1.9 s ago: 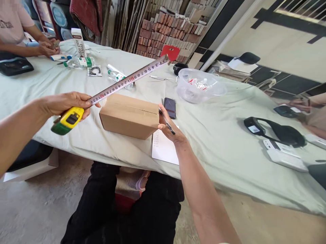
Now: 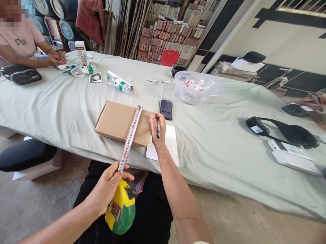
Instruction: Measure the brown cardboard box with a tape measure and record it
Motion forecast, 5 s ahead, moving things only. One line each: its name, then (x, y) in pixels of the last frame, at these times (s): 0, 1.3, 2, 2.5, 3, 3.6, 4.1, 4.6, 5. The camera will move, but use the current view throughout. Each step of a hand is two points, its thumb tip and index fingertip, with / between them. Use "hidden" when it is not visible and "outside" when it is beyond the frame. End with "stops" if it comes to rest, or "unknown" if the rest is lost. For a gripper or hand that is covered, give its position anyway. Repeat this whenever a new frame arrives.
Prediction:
brown cardboard box: (124, 123) (127, 121) (127, 117) stops
yellow and green tape measure: (121, 208) (118, 172) (122, 157) (123, 158) (123, 158) (115, 160) stops
ballpoint pen: (158, 127) (161, 118) (173, 154) (169, 159) (168, 159) (171, 162) (168, 160) stops
left hand: (127, 169)/(127, 166) (116, 149)/(117, 145) (123, 140)/(125, 138) (125, 142)/(128, 141) (126, 142)/(129, 142) (121, 141)/(122, 142) stops
right hand: (152, 115)/(153, 115) (158, 110)/(155, 111) (154, 148)/(154, 147) (153, 150)/(153, 150) stops

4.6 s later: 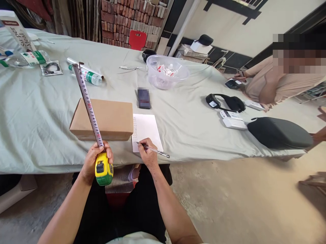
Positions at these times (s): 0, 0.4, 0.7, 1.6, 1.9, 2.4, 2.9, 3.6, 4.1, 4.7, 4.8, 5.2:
ballpoint pen: (153, 150) (153, 150) (153, 149) (155, 150) (154, 149) (153, 149) (156, 149) (154, 149) (155, 149) (161, 149) stops

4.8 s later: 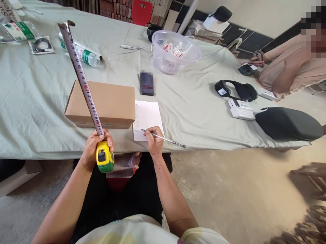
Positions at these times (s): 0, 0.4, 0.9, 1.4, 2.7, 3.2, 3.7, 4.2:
yellow and green tape measure: (104, 157) (105, 157) (106, 157) (107, 157) (108, 157) (108, 157) (111, 156) (125, 165)
ballpoint pen: (164, 138) (162, 138) (160, 139) (159, 140) (156, 136) (156, 136) (139, 140) (141, 144)
left hand: (104, 136)/(107, 135) (105, 137)/(108, 136) (105, 137)/(109, 136) (106, 137)/(110, 136) (106, 137)/(110, 136) (107, 137)/(110, 136) (109, 137)/(112, 136) (125, 141)/(127, 144)
right hand: (148, 131)/(147, 134) (146, 130)/(146, 132) (146, 130)/(147, 129) (147, 130)/(145, 128) (152, 130)/(159, 124) (160, 128)/(156, 120) (140, 128)/(136, 123) (134, 134)/(135, 127)

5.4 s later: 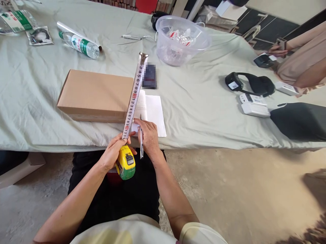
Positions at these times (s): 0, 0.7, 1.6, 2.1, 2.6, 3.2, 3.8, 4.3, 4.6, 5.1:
yellow and green tape measure: (126, 162) (126, 161) (126, 161) (125, 161) (125, 161) (125, 163) (131, 149) (131, 145) (130, 143) (129, 146)
ballpoint pen: (141, 137) (152, 128) (150, 105) (152, 115) (155, 136) (145, 105) (143, 108) (144, 106) (142, 106) (142, 101)
left hand: (129, 139)/(129, 143) (128, 138)/(128, 143) (128, 137)/(128, 144) (129, 138)/(127, 143) (128, 139)/(127, 143) (129, 137)/(127, 144) (136, 127)/(133, 130) (134, 126)/(136, 116) (132, 125)/(132, 111) (131, 127)/(131, 114)
right hand: (140, 127)/(133, 121) (147, 121)/(141, 116) (147, 98)/(141, 93) (148, 112)/(145, 102) (147, 133)/(148, 122) (144, 99)/(142, 93) (140, 105)/(148, 100) (140, 104)/(148, 100) (140, 103)/(148, 101) (141, 103)/(146, 96)

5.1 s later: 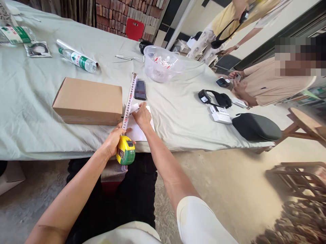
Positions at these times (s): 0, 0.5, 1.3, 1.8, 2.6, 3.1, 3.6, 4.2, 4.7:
yellow and green tape measure: (126, 150) (124, 152) (123, 152) (123, 153) (120, 167) (119, 167) (120, 170) (119, 176) (120, 177)
ballpoint pen: (135, 110) (133, 112) (141, 113) (132, 124) (133, 134) (137, 134) (138, 134) (137, 126) (138, 124)
left hand: (128, 132)/(127, 121) (126, 134)/(128, 127) (127, 134)/(129, 128) (126, 134)/(130, 129) (125, 147)/(128, 146) (125, 148)/(127, 145) (127, 151)/(129, 151) (127, 150)/(131, 140) (127, 151)/(129, 140)
right hand: (135, 112)/(139, 106) (133, 112)/(136, 109) (141, 118)/(145, 119) (132, 121)/(136, 121) (132, 126)/(132, 124) (132, 125)/(133, 123) (133, 122)/(132, 120) (131, 120)/(130, 116) (133, 119)/(130, 116)

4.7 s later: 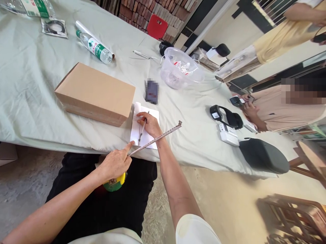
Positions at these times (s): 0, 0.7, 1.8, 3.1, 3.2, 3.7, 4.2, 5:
yellow and green tape measure: (115, 181) (111, 181) (111, 180) (114, 181) (117, 182) (117, 181) (116, 182) (115, 188)
ballpoint pen: (144, 127) (146, 121) (145, 130) (145, 133) (145, 132) (146, 127) (142, 109) (139, 130)
left hand: (128, 155)/(131, 142) (126, 157)/(130, 143) (126, 156)/(131, 142) (128, 158)/(133, 142) (130, 158)/(135, 142) (131, 157)/(135, 142) (131, 156)/(135, 141) (127, 166)/(134, 144)
right hand: (139, 121)/(137, 117) (141, 116)/(140, 114) (138, 125)/(144, 119) (137, 128)/(143, 121) (138, 128)/(143, 122) (139, 122)/(144, 116) (140, 105)/(146, 104) (134, 123)/(141, 118)

